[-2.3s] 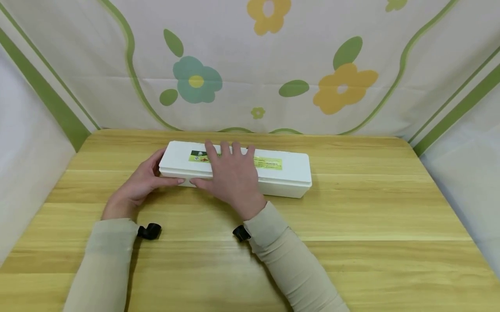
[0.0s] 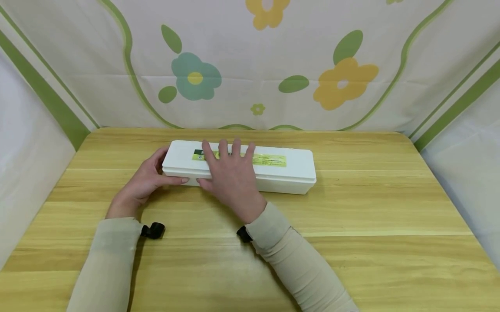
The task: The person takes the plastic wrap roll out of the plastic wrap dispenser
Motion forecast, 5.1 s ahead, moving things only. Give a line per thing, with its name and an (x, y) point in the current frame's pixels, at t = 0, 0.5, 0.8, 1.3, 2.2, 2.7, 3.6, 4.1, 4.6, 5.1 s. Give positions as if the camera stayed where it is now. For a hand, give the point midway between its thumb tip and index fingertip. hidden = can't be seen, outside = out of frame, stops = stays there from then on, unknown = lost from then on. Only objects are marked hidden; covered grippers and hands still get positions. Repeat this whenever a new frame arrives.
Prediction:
right hand: (200, 161) (200, 160) (201, 159) (201, 158) (193, 159) (192, 157) (191, 158) (204, 158) (212, 163) (215, 163)

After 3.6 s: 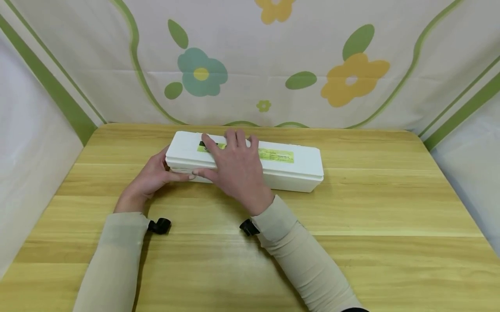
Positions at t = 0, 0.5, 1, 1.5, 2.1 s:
right hand: (197, 154) (210, 154) (218, 159) (220, 159) (221, 154)

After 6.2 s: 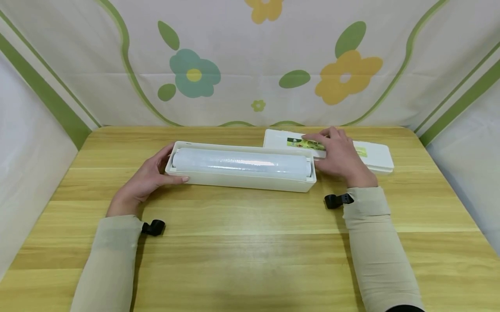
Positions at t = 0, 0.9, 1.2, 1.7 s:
right hand: (313, 149) (312, 150) (311, 149) (313, 136)

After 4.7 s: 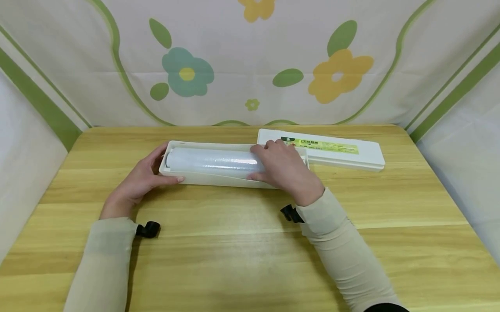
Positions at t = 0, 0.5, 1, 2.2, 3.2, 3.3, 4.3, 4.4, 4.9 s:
plastic wrap roll: (234, 161) (235, 160) (235, 161) (235, 161) (236, 159) (236, 159) (237, 149) (238, 149) (258, 160)
right hand: (250, 168) (249, 165) (250, 166) (249, 165) (246, 162) (246, 162) (251, 151) (253, 152) (273, 161)

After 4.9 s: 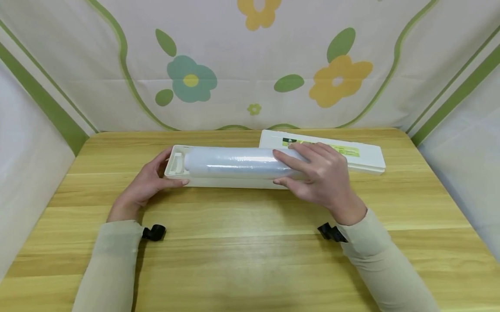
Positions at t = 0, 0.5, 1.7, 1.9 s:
plastic wrap roll: (259, 163) (269, 169) (284, 195) (284, 196)
right hand: (274, 164) (287, 170) (305, 197) (306, 199)

